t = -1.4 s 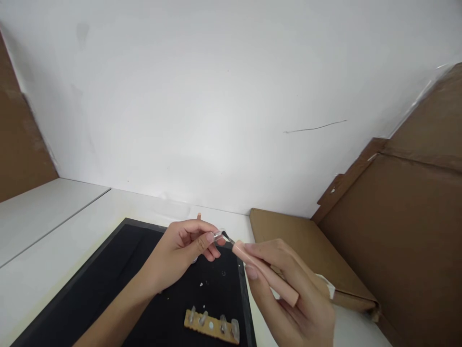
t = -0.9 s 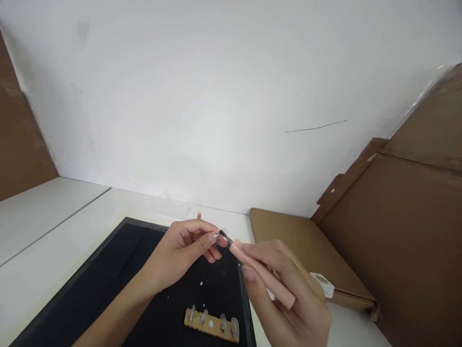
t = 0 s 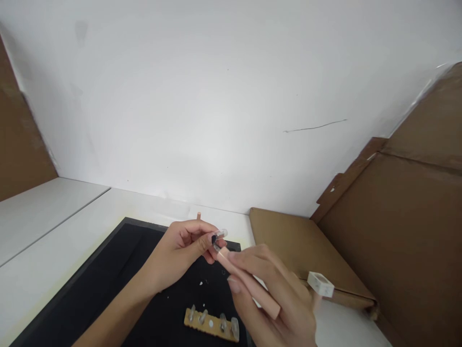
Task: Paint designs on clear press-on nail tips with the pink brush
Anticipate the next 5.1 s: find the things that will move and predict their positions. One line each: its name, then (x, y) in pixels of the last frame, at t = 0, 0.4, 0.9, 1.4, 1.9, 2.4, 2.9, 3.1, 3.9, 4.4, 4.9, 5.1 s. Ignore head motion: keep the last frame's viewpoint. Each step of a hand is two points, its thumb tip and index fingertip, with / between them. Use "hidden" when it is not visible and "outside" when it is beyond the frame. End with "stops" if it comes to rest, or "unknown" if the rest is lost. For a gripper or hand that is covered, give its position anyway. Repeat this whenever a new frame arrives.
pink-handled nail brush: (247, 281) (246, 283) (254, 284) (256, 279) (246, 280) (244, 287) (254, 277) (245, 285) (251, 289) (259, 281) (259, 272) (261, 278)
clear nail tip on a small metal stand: (221, 234) (220, 236) (218, 234) (218, 233) (220, 234) (219, 229) (215, 230) (215, 228) (215, 226) (208, 237) (210, 248) (210, 245)
left hand: (224, 231)/(226, 242) (224, 233)/(224, 243) (222, 234)/(222, 242) (222, 230)/(224, 243) (223, 230)/(225, 244) (222, 229)/(225, 242) (220, 230)/(221, 243) (219, 229)/(221, 241) (217, 223)/(220, 237) (212, 229)/(213, 238) (215, 237)/(216, 246) (215, 237)/(215, 245)
right hand: (239, 273)/(228, 260) (240, 273)/(228, 262) (241, 270)/(230, 258) (243, 270)/(231, 256) (238, 268)/(224, 256) (238, 271)/(224, 258) (240, 265)/(229, 251) (236, 270)/(225, 256) (241, 276)/(228, 263) (243, 265)/(236, 264) (247, 259)/(239, 256) (246, 263)/(237, 260)

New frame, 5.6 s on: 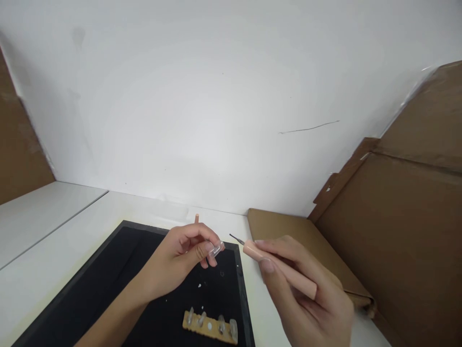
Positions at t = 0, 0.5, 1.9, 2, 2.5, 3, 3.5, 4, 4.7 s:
pink-handled nail brush: (276, 267) (273, 270) (265, 275) (265, 273) (267, 275) (271, 268) (269, 282) (269, 270) (274, 274)
clear nail tip on a small metal stand: (216, 250) (217, 245) (222, 243) (222, 244) (223, 246) (224, 251) (225, 250) (227, 254) (227, 254)
right hand: (260, 256)/(253, 254) (258, 257)/(251, 253) (251, 264)/(242, 264) (251, 261)/(243, 263) (252, 261)/(244, 263) (257, 258)/(248, 257) (252, 269)/(243, 269) (257, 264)/(247, 263) (258, 264)/(247, 268)

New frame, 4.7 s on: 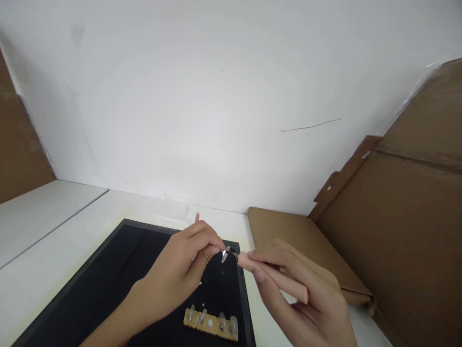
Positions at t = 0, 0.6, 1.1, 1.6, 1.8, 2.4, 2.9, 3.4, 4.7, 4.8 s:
pink-handled nail brush: (270, 276) (268, 280) (270, 286) (264, 282) (270, 286) (270, 276) (263, 285) (273, 272) (264, 270) (271, 265)
right hand: (255, 265)/(244, 270) (252, 266)/(241, 265) (251, 269)/(242, 268) (250, 268)/(240, 266) (252, 270)/(244, 268) (252, 263)/(243, 267) (247, 267)/(240, 269) (258, 260)/(248, 263) (253, 255)/(246, 265) (254, 250)/(245, 260)

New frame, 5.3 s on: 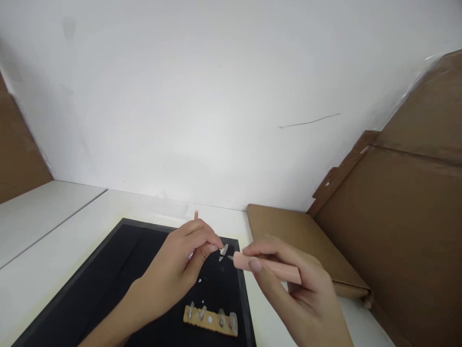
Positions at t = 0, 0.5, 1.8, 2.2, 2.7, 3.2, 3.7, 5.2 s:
pink-handled nail brush: (264, 266) (268, 256) (278, 269) (282, 260) (268, 264) (263, 263) (269, 254) (272, 255)
clear nail tip on a small metal stand: (223, 253) (223, 253) (223, 248) (223, 249) (222, 248) (221, 249) (218, 245) (216, 245)
left hand: (211, 240)/(221, 255) (211, 239)/(223, 254) (215, 236)/(220, 250) (215, 237)/(220, 251) (215, 238)/(220, 250) (216, 239)/(221, 249) (218, 236)/(220, 245) (221, 237)/(219, 248)
right hand: (251, 249)/(246, 263) (254, 244)/(247, 255) (257, 253)/(250, 258) (264, 247)/(256, 253) (252, 245)/(244, 256) (251, 247)/(246, 257) (257, 241)/(248, 249) (257, 244)/(247, 251)

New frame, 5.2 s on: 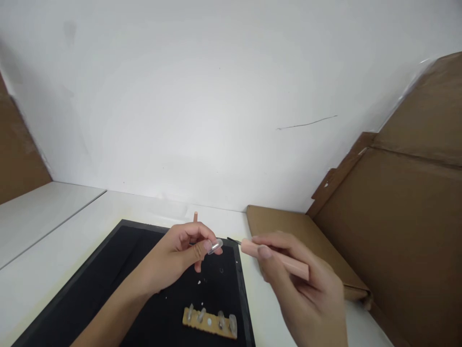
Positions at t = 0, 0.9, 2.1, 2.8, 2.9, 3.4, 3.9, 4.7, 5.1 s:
pink-handled nail brush: (271, 257) (268, 265) (271, 257) (259, 261) (259, 263) (261, 263) (265, 263) (262, 266) (267, 262)
clear nail tip on a small metal stand: (215, 247) (215, 247) (219, 246) (217, 242) stops
left hand: (220, 238)/(218, 250) (219, 240)/(218, 250) (211, 239)/(217, 249) (215, 228)/(214, 254) (215, 226)/(215, 251) (215, 225)/(215, 248) stops
right hand: (256, 245)/(246, 253) (255, 245)/(246, 255) (258, 242)/(249, 252) (244, 255)/(235, 246) (244, 255)/(234, 249) (246, 251)/(236, 246) (249, 251)/(240, 246) (248, 254)/(238, 257) (251, 250)/(243, 247)

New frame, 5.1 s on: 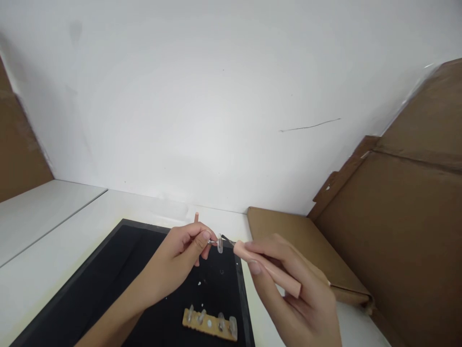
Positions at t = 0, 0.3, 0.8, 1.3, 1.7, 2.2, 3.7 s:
right hand: (250, 254)/(241, 251) (247, 259)/(240, 270) (245, 255)/(238, 259) (250, 252)/(243, 256) (247, 256)/(240, 260) (248, 258)/(240, 261) (249, 256)/(240, 256)

